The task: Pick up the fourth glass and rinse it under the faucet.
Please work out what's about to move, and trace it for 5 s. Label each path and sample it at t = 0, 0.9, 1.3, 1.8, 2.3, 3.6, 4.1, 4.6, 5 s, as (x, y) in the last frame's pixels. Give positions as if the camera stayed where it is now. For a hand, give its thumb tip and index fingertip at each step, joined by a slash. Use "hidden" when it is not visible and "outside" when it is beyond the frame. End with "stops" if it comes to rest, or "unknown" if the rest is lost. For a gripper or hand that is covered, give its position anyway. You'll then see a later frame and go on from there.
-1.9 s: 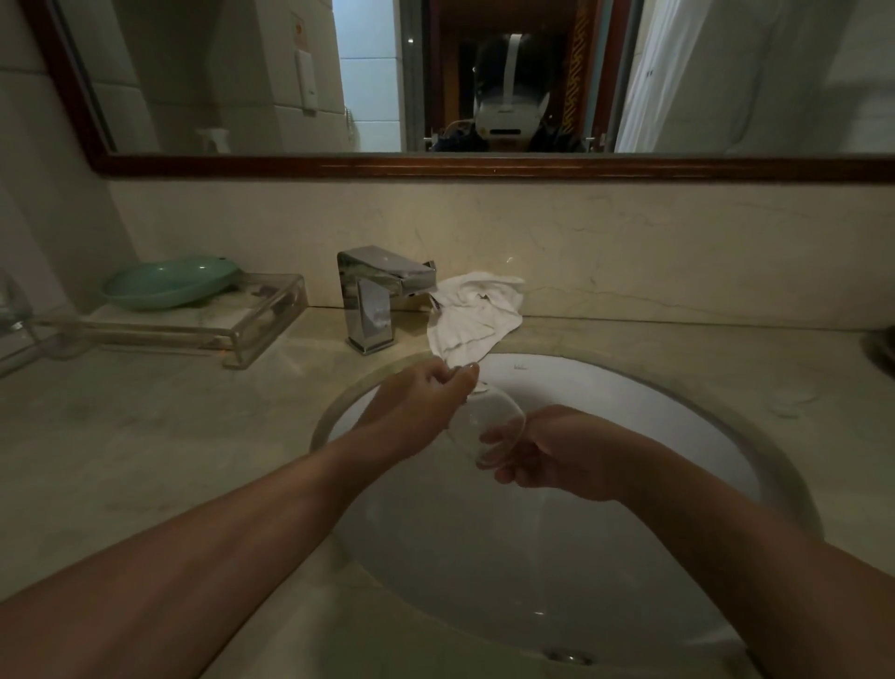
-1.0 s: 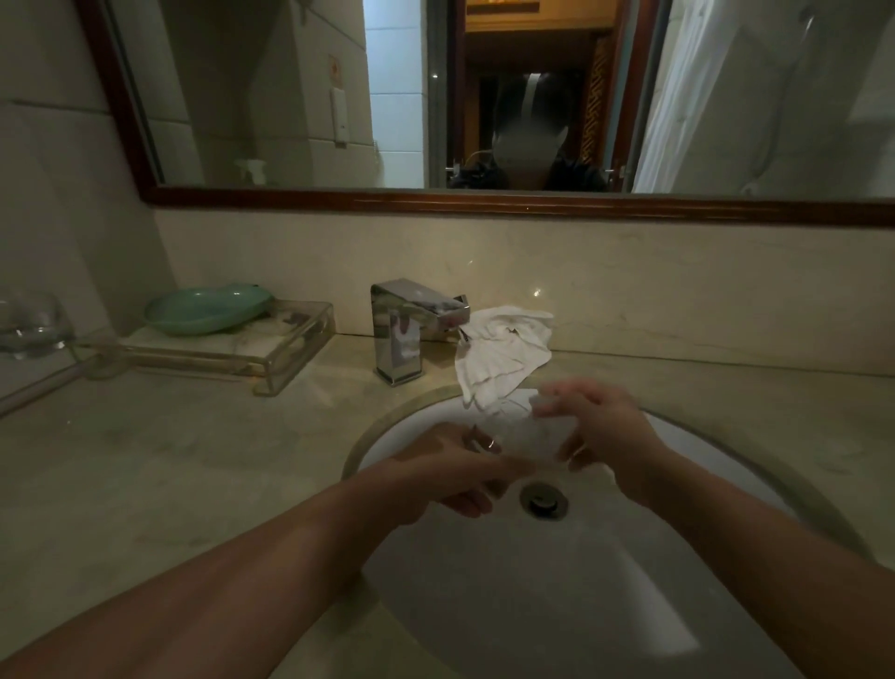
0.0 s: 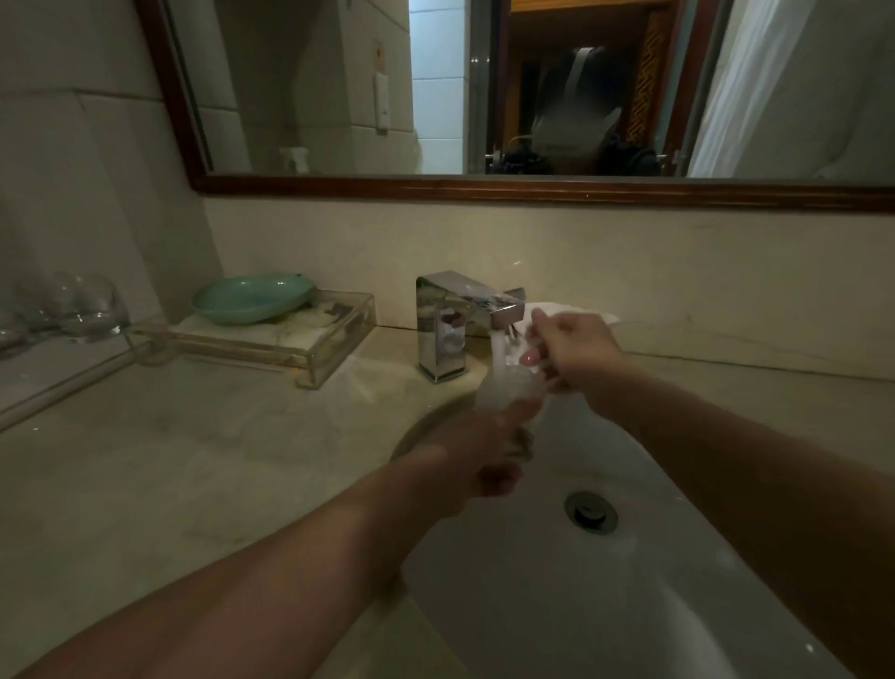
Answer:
clear drinking glass: (508, 413) (507, 443) (505, 437) (504, 448) (504, 444) (493, 447) (503, 438) stops
left hand: (545, 395)/(532, 424) (499, 407)/(527, 461) (521, 401)/(521, 447) (520, 402)/(521, 446) (516, 414)/(522, 444) (528, 417)/(518, 444) (532, 394)/(524, 427) (520, 403)/(518, 424) (522, 418)/(522, 442)
right hand: (533, 312)/(527, 342) (534, 384)/(529, 432) (507, 395)/(513, 405) (549, 389)/(529, 431) (537, 389)/(521, 424) (505, 400)/(508, 412) (526, 387)/(513, 398) (546, 394)/(525, 420) (540, 397)/(519, 409)

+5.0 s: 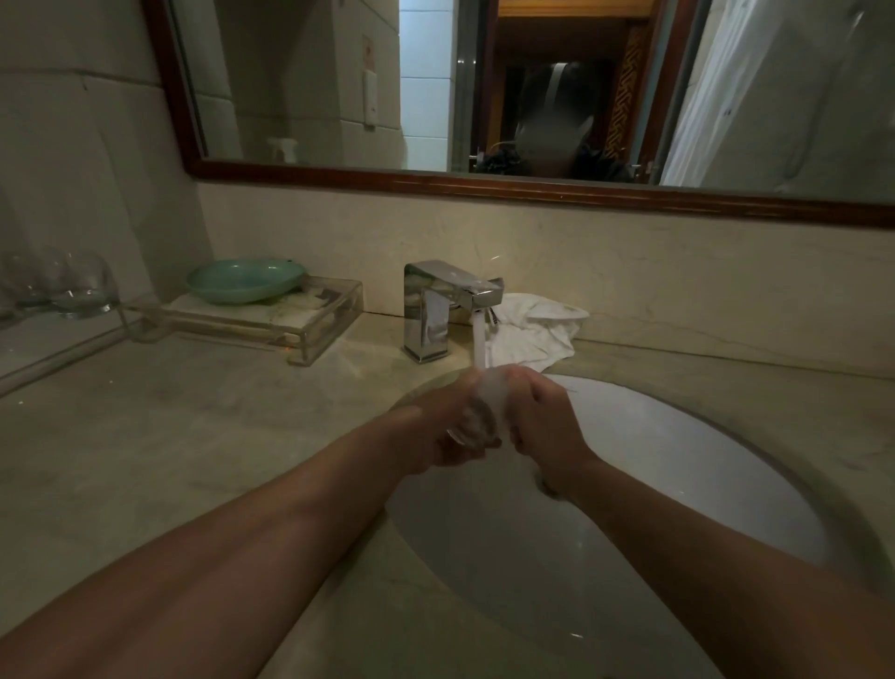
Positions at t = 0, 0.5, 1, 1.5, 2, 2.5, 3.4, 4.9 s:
left hand: (498, 393)/(497, 415) (507, 388)/(500, 405) (504, 369)/(502, 398) (508, 377)/(503, 398) (502, 375)/(498, 406) (497, 373)/(503, 393) (501, 365)/(499, 399) (475, 371)/(486, 413)
right hand: (514, 375)/(495, 385) (516, 371)/(501, 394) (521, 362)/(505, 386) (508, 368)/(499, 386) (493, 373)/(489, 386) (517, 360)/(503, 385) (522, 372)/(506, 395) (517, 373)/(497, 397)

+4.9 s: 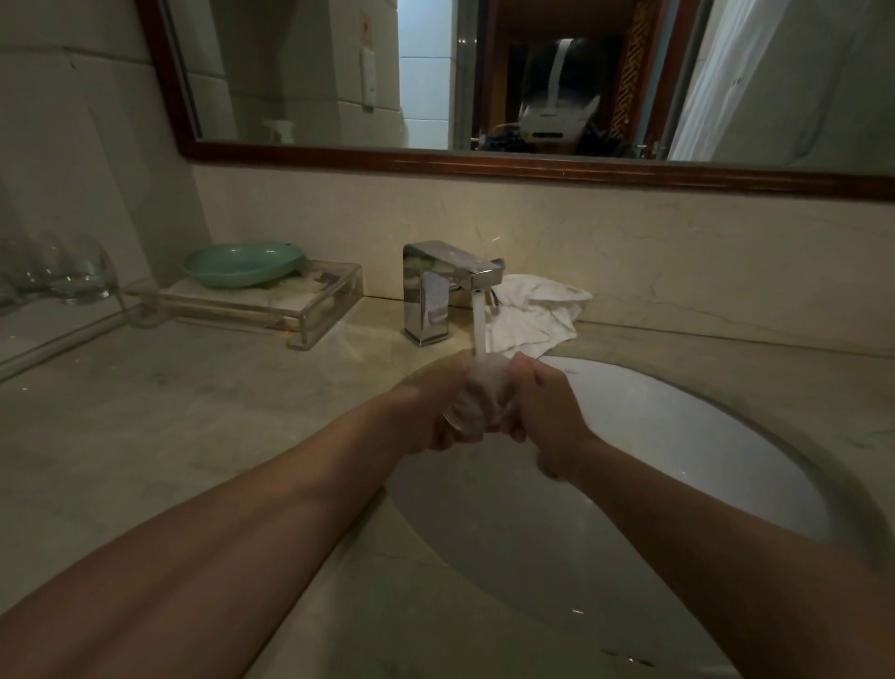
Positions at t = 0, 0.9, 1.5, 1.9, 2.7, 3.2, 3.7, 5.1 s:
clear drinking glass: (478, 396) (485, 417) (481, 434) (481, 425) (487, 406) (483, 397) (495, 404) (539, 409)
left hand: (476, 353)/(487, 395) (464, 373)/(469, 400) (472, 371)/(476, 387) (493, 381)/(495, 395) (515, 386)/(501, 392) (510, 385)/(480, 367) (523, 381)/(495, 377) (520, 365)/(548, 373)
right hand: (518, 354)/(498, 378) (470, 420)/(467, 405) (472, 469)/(471, 410) (462, 454)/(474, 397) (516, 370)/(508, 343) (507, 322)/(511, 264) (530, 393)/(498, 347) (575, 369)/(563, 389)

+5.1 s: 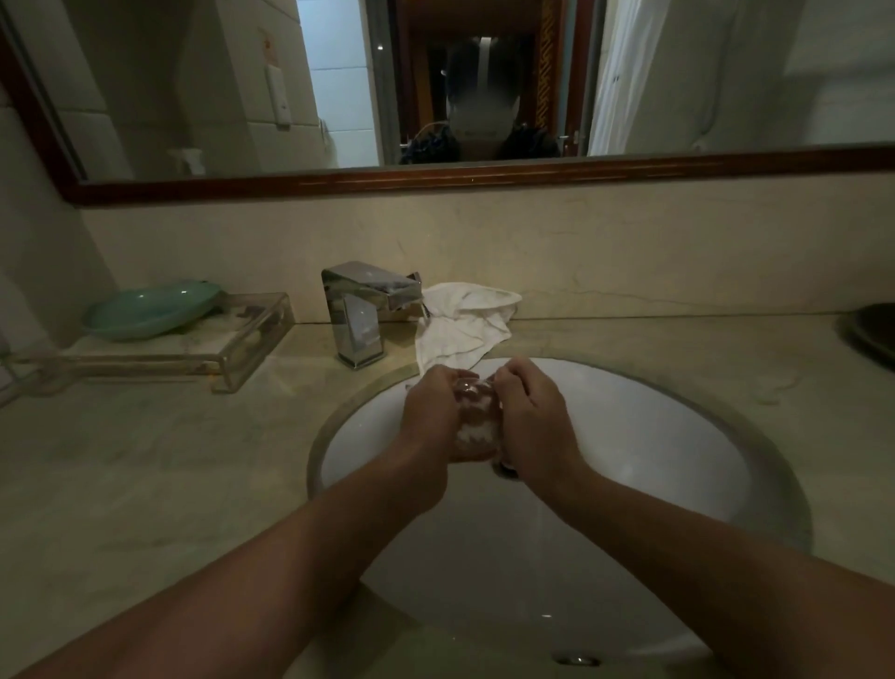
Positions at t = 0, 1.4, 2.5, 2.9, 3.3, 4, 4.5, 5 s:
clear drinking glass: (474, 419) (469, 406) (503, 419) (511, 430) (455, 409) (410, 388) (415, 414) (423, 425)
left hand: (449, 378)/(479, 381) (455, 361)/(479, 360) (452, 400)/(480, 428) (519, 447)/(516, 407) (490, 433)/(471, 405) (440, 405)/(430, 383) (450, 435)/(451, 421) (453, 437)/(450, 416)
right hand: (502, 374)/(494, 396) (496, 363)/(485, 383) (484, 388)/(507, 380) (490, 381)/(495, 390) (507, 331)/(487, 337) (419, 278)/(413, 286) (415, 366)/(417, 396) (407, 373)/(394, 393)

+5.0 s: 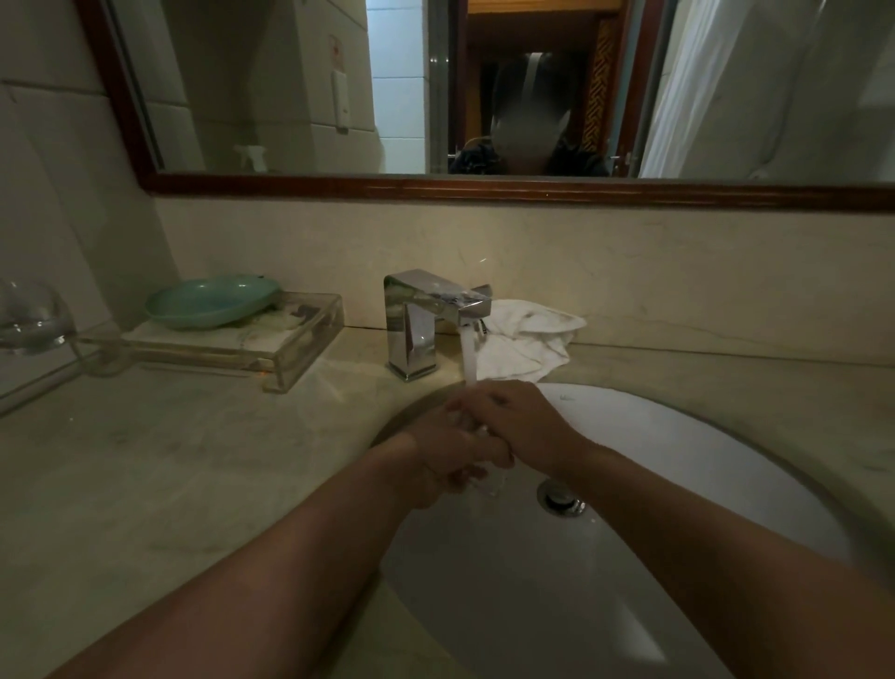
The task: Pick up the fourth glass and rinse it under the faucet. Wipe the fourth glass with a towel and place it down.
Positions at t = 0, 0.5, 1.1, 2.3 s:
clear drinking glass: (477, 448) (473, 440) (469, 408) (516, 430)
white hand towel: (526, 337) (526, 337) (526, 337) (566, 308)
left hand: (508, 465)/(505, 441) (502, 454)/(496, 432) (504, 444)/(497, 407) (528, 487)/(532, 417)
right hand: (465, 391)/(450, 410) (493, 392)/(463, 405) (505, 319)/(489, 281) (681, 270)/(632, 275)

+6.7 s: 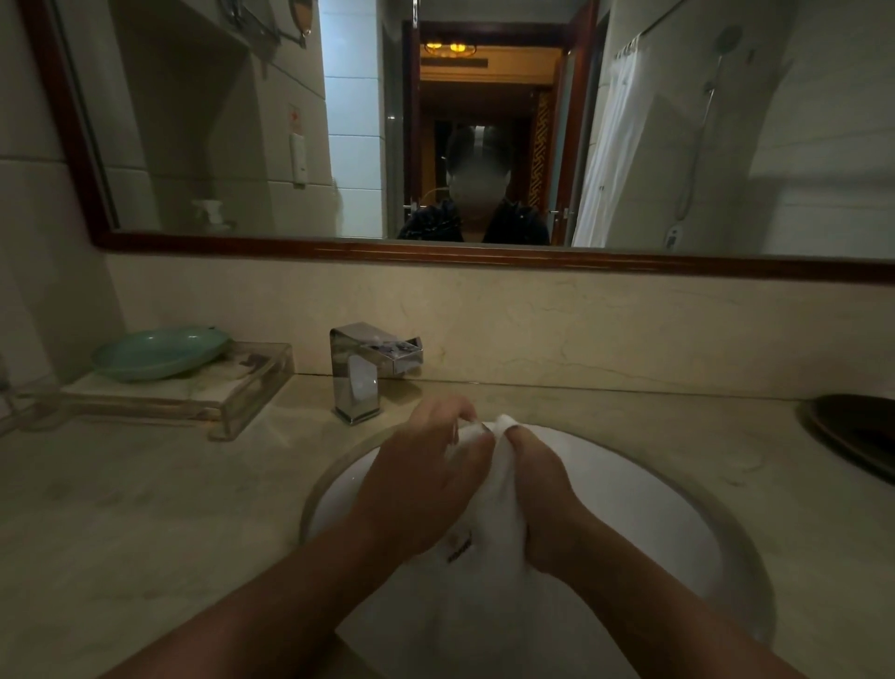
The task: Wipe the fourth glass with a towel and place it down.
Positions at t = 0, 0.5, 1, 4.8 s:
clear drinking glass: (459, 455) (474, 433) (446, 445) (439, 455)
white hand towel: hidden hidden (520, 459) (479, 482)
left hand: (489, 431)/(482, 429) (514, 466)/(476, 400) (462, 408)/(440, 390) (418, 404)/(442, 439)

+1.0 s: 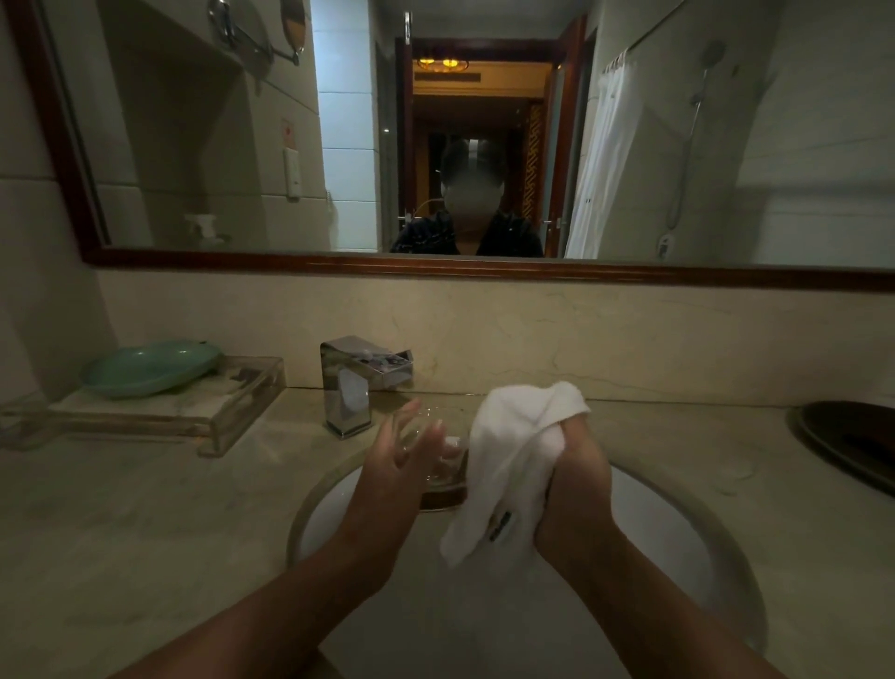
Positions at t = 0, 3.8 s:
white hand towel: (509, 472) (469, 496)
left hand: (449, 422)/(429, 403) (406, 418)/(431, 453)
right hand: (541, 416)/(525, 409) (465, 432)/(461, 453)

